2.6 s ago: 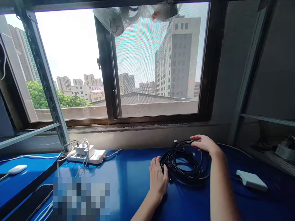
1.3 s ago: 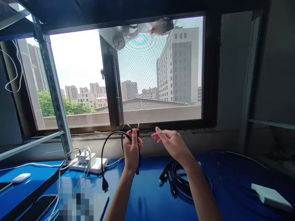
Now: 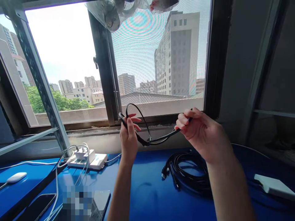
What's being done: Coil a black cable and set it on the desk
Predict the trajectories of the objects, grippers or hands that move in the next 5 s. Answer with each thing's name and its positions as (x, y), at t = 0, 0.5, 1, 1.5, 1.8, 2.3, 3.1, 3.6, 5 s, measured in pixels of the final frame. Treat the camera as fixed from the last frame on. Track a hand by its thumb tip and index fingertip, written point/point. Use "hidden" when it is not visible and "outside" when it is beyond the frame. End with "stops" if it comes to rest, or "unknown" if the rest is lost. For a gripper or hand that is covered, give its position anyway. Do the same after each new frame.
black HDMI cable: (147, 131) (144, 125) (158, 130) (143, 137) (142, 138) (143, 148) (163, 128) (151, 134) (169, 128)
left hand: (131, 115)/(136, 117) (115, 117)/(119, 121) (115, 114)/(125, 131) (136, 115)/(144, 131) (130, 115)/(134, 138) (137, 115)/(140, 146) (151, 122)/(151, 120) (135, 124)/(136, 137) (155, 127)/(157, 136)
right hand: (185, 107)/(194, 119) (199, 106)/(195, 115) (188, 108)/(174, 118) (136, 138)/(137, 124) (154, 123)/(150, 127) (139, 141)/(137, 135) (165, 118)/(166, 115) (154, 122)/(159, 117) (164, 111)/(165, 107)

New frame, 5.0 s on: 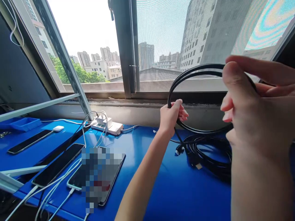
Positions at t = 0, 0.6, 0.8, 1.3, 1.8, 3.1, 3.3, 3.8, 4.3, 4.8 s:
black HDMI cable: (207, 100) (214, 93) (215, 93) (194, 102) (199, 87) (179, 98) (181, 99) (199, 107) (206, 92) (170, 93)
left hand: (180, 100)/(183, 110) (200, 104)/(203, 123) (209, 108)/(211, 135) (193, 112)/(181, 133) (168, 80)/(172, 97) (152, 78)/(157, 103) (160, 82)/(164, 104) (194, 118)/(188, 131) (189, 101)/(196, 115) (156, 84)/(154, 95)
right hand: (217, 66)/(218, 61) (232, 57)/(229, 56) (229, 61)/(225, 61) (205, 78)/(211, 63) (206, 77)/(213, 67) (200, 78)/(198, 70) (197, 78)/(195, 104) (197, 80)/(186, 101) (244, 69)/(230, 85) (183, 78)/(173, 88)

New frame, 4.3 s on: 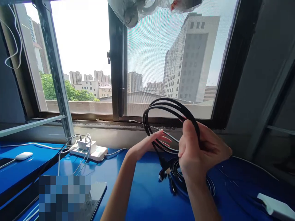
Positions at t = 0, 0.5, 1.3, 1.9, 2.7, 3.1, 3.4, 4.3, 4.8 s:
black HDMI cable: (171, 126) (149, 124) (156, 134) (160, 130) (150, 122) (148, 121) (141, 122) (144, 126) (141, 148)
left hand: (163, 130)/(170, 141) (140, 116)/(138, 124) (144, 110)/(144, 126) (153, 115)/(137, 133) (119, 103)/(124, 132) (111, 109)/(121, 138) (100, 107)/(116, 137) (120, 104)/(118, 131) (140, 134)/(131, 147)
right hand: (178, 121)/(176, 127) (155, 117)/(152, 120) (162, 118)/(159, 111) (165, 118)/(171, 109) (161, 117)/(160, 126) (164, 117)/(161, 113) (157, 122)/(155, 125) (157, 125)/(159, 109) (150, 138)/(144, 131)

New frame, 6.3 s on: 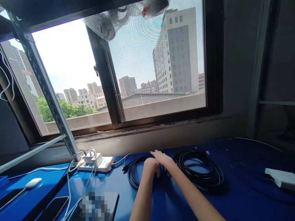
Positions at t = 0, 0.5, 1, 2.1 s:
black HDMI cable: (142, 173) (145, 173) (146, 173) (150, 172)

